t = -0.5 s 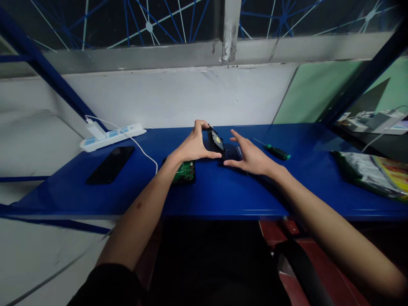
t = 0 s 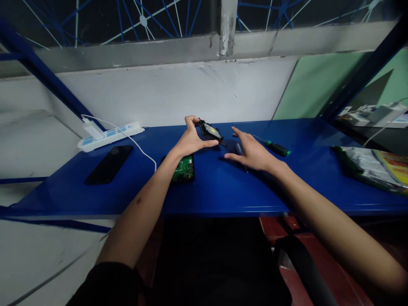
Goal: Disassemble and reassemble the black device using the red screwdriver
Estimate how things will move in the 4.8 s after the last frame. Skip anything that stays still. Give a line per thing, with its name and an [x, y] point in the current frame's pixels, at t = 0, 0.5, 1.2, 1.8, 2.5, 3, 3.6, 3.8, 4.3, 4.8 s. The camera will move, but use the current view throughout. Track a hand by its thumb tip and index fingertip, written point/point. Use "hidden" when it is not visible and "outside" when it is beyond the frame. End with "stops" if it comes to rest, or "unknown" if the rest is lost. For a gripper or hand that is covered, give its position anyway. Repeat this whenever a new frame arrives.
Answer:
black device cover with metal plate: [211, 133] [213, 131] [214, 130] [223, 157] [222, 170] [226, 171] stops
red screwdriver with clear handle: [242, 156] [242, 156] [242, 156] [242, 156] [242, 156] [246, 151] [239, 141] stops
left hand: [215, 143]/[200, 121] [216, 140]/[199, 122] [218, 140]/[203, 118] [211, 163]/[206, 130] [222, 189]/[221, 149] [223, 188]/[222, 151] [226, 190]/[224, 153] stops
right hand: [225, 157]/[231, 127] [228, 151]/[232, 128] [226, 150]/[226, 129] [230, 180]/[225, 134] [232, 153]/[233, 137] [242, 140]/[241, 128] [241, 135]/[241, 118] [242, 135]/[242, 117] [242, 135]/[241, 118] [240, 128]/[241, 121]

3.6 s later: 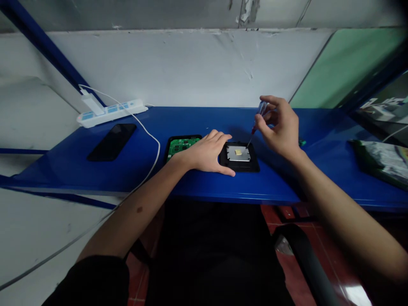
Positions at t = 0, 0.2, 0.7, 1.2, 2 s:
left hand: [235, 176]/[234, 138] [235, 176]/[233, 138] [234, 175]/[235, 138] [235, 177]/[236, 139] [235, 176]/[238, 149]
right hand: [258, 118]/[261, 98] [259, 118]/[262, 98] [259, 118]/[260, 99] [260, 109]/[261, 101] [259, 106]/[262, 107]

